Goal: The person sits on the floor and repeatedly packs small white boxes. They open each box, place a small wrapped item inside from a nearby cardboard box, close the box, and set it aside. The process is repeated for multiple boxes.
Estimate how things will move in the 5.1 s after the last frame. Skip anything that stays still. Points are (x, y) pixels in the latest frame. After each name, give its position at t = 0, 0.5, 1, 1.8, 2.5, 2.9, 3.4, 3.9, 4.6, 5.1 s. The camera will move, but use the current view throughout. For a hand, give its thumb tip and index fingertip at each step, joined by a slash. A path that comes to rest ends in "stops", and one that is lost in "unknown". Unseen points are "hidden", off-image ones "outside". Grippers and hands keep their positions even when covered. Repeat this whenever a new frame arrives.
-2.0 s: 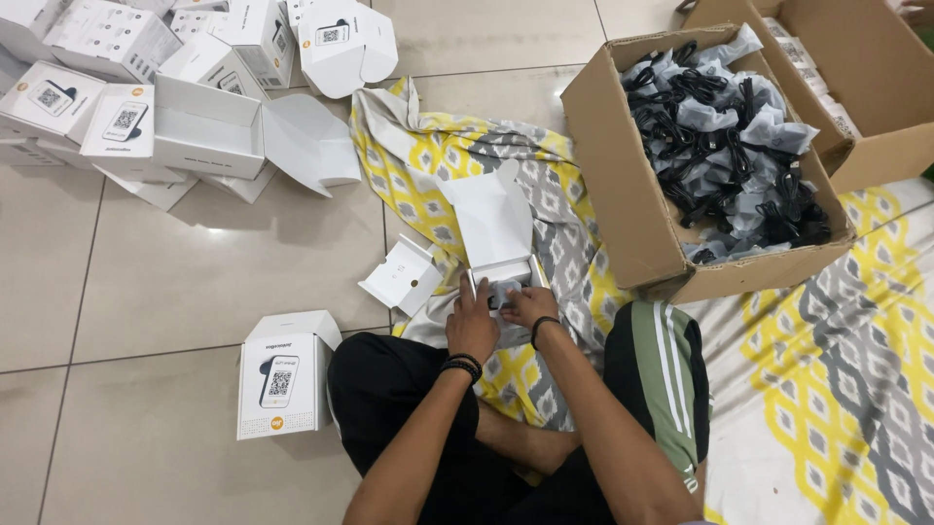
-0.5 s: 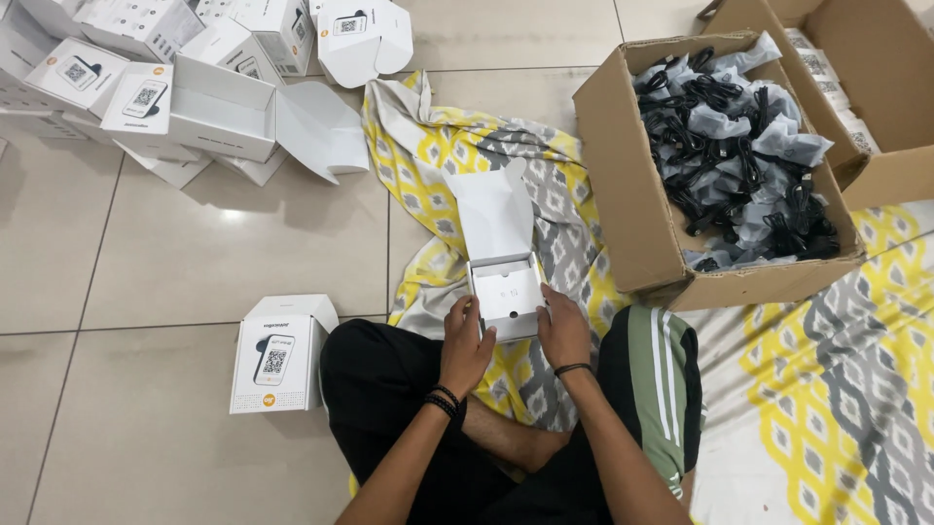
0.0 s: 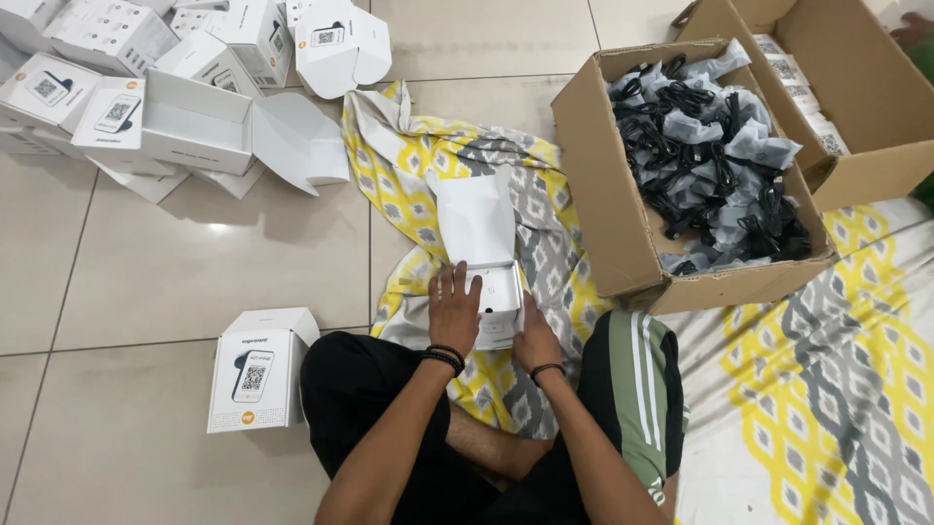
white product box with QR print: (487, 289) (494, 279) (504, 301) (504, 310) (505, 307) (498, 302) (753, 284) (904, 257) stops
white product box with QR print: (260, 373) (260, 373) (260, 373) (260, 373) (260, 373) (260, 373) (260, 373) (260, 373) (251, 380) (390, 269)
left hand: (479, 318)/(477, 279) (439, 232)/(463, 235) (448, 272)/(457, 259) (463, 297)/(460, 276) (452, 295)/(464, 276) (462, 312)/(462, 286) (743, 340)/(764, 274) (748, 337)/(777, 293) (254, 422)/(230, 429) (358, 286)/(329, 254)
right hand: (522, 336)/(532, 294) (559, 222)/(529, 226) (551, 268)/(525, 268) (539, 288)/(525, 281) (558, 295)/(540, 282) (529, 311)/(537, 288) (823, 337)/(858, 323) (876, 277)/(888, 255) (279, 360)/(280, 322) (428, 300)/(441, 295)

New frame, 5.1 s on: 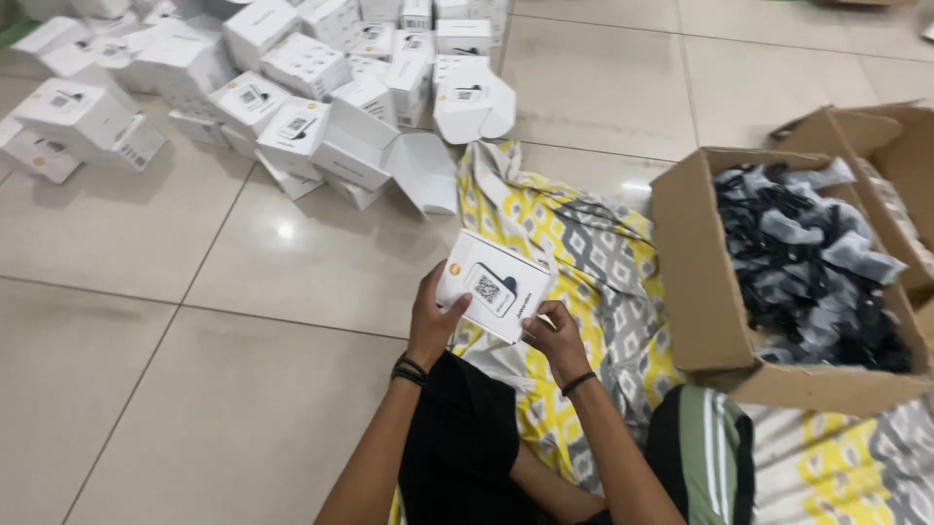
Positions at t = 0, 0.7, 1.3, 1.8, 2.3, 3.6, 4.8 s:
white product box with QR print: (493, 286) (584, 310) (586, 322) (587, 331) (585, 337) (589, 324) (589, 324)
white cardboard insert: hidden hidden (596, 328) (600, 336) (494, 299) stops
coiled black cable: hidden hidden hidden hidden hidden (730, 316) (783, 312)
left hand: (468, 293)/(446, 261) (569, 364)/(577, 343) (602, 286)/(606, 272) (586, 352)/(586, 321) (492, 308)/(467, 282) (734, 298)/(738, 293) (659, 308)/(648, 289)
right hand: (521, 321)/(531, 319) (588, 381)/(596, 358) (573, 385)/(573, 361) (576, 401)/(576, 381) (576, 399)/(586, 387) (745, 320)/(758, 323) (788, 308)/(798, 310)

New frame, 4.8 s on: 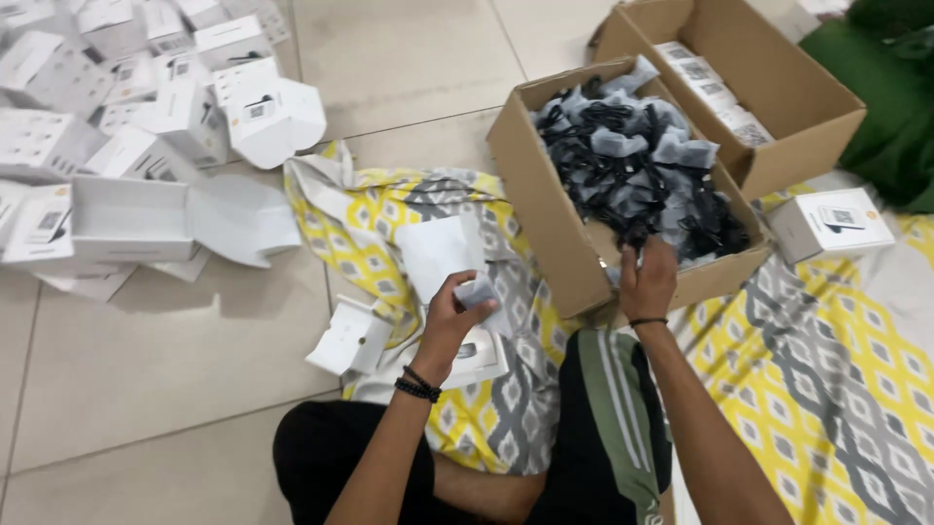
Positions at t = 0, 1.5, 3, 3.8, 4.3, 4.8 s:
white cardboard insert: (349, 338) (349, 338) (349, 338) (446, 331) (454, 341) (454, 341)
small plastic-wrapped item: (476, 293) (456, 373) (449, 322) hidden hidden hidden
coiled black cable: (636, 242) (450, 327) (450, 327) hidden hidden hidden
left hand: (492, 304)/(482, 284) (435, 365)/(440, 368) (415, 371)/(373, 339) (418, 367)/(416, 335) (439, 370)/(423, 345) (432, 370)/(424, 352)
right hand: (624, 248)/(634, 246) (455, 389)/(455, 372) (448, 329)/(453, 308) (483, 331)/(486, 307) (489, 359)/(490, 322) (491, 369)/(492, 326)

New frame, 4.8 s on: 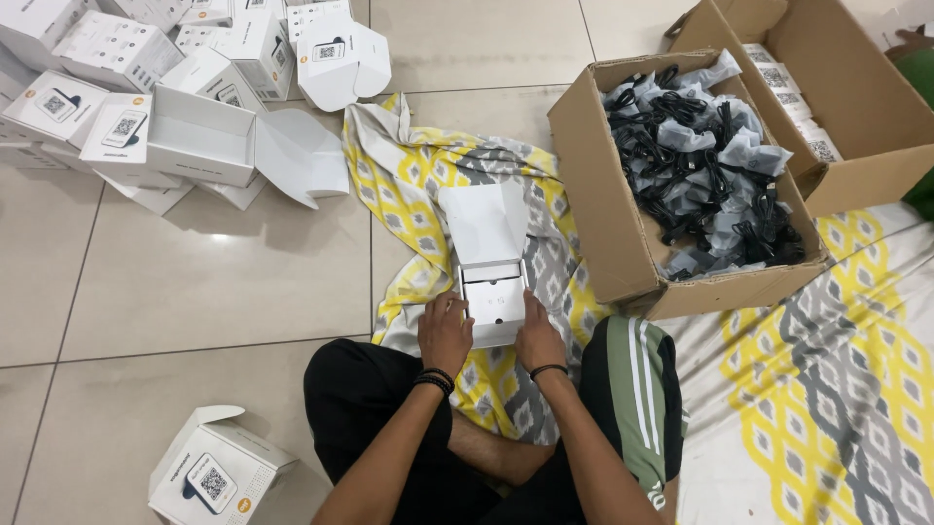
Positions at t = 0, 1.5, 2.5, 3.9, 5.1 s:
white product box with QR print: (492, 289) (508, 280) (505, 316) hidden (914, 247)
white product box with QR print: (215, 471) (215, 471) (215, 471) (215, 471) (480, 327)
left hand: (470, 324)/(465, 306) (437, 227)/(462, 226) (472, 313)/(463, 283) (386, 402)/(372, 374) (409, 296)/(415, 269)
right hand: (525, 333)/(531, 291) (582, 228)/(544, 234) (548, 312)/(532, 299) (459, 320)/(451, 306) (533, 344)/(513, 333)

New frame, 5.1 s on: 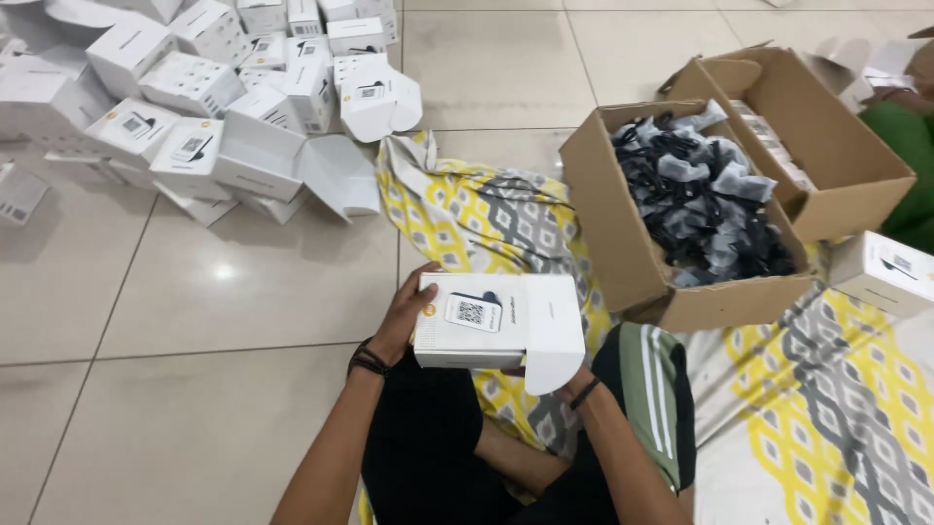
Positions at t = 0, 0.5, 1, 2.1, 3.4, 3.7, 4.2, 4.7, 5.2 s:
white product box with QR print: (493, 321) (547, 309) (525, 299) (515, 314) (508, 301) stops
white cardboard insert: hidden hidden hidden (483, 264) (411, 296) stops
small plastic-wrapped item: hidden hidden hidden hidden hidden (690, 205) (457, 281) (492, 317) (509, 317)
coiled black cable: hidden hidden hidden hidden (775, 241) (760, 254) (556, 276) (523, 303) (523, 303)
left hand: (434, 286)/(438, 265) (563, 380)/(592, 328) (528, 330)/(540, 316) (492, 272)/(470, 238) (736, 256)/(715, 243) (692, 228)/(681, 215) (480, 291)/(459, 288) (495, 278)/(477, 298) (494, 325)/(494, 292)
right hand: (539, 340)/(521, 332) (567, 325)/(552, 317) (530, 352)/(525, 328) (527, 367)/(527, 358) (792, 249)/(797, 249) (776, 248)/(780, 248) (572, 277)/(574, 271) (491, 344)/(488, 330) (504, 315)/(502, 322)

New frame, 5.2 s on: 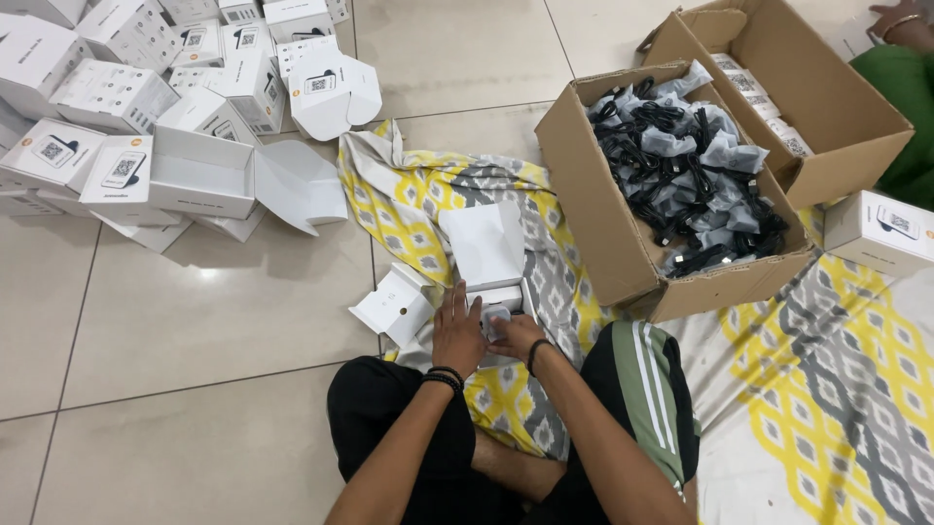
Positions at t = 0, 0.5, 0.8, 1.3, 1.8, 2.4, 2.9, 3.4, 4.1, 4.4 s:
white cardboard insert: (394, 306) (394, 306) (394, 306) (391, 292) (501, 307) (500, 312) (493, 303) (501, 318) (486, 310) (489, 303)
left hand: (480, 333)/(477, 298) (479, 327)/(473, 296) (481, 324)/(474, 291) (395, 320)/(373, 301) (469, 328)/(470, 312) (487, 340)/(470, 320) (539, 318)/(533, 291) (534, 319)/(518, 306) (523, 330)/(519, 299) (497, 325)/(499, 315)
right hand: (491, 318)/(490, 325) (497, 300)/(496, 309) (495, 310)/(507, 295) (413, 292)/(415, 265) (534, 314)/(538, 292) (535, 325)/(537, 299) (530, 333)/(541, 303) (532, 338)/(541, 309) (521, 345)/(525, 316) (523, 351)/(531, 319)

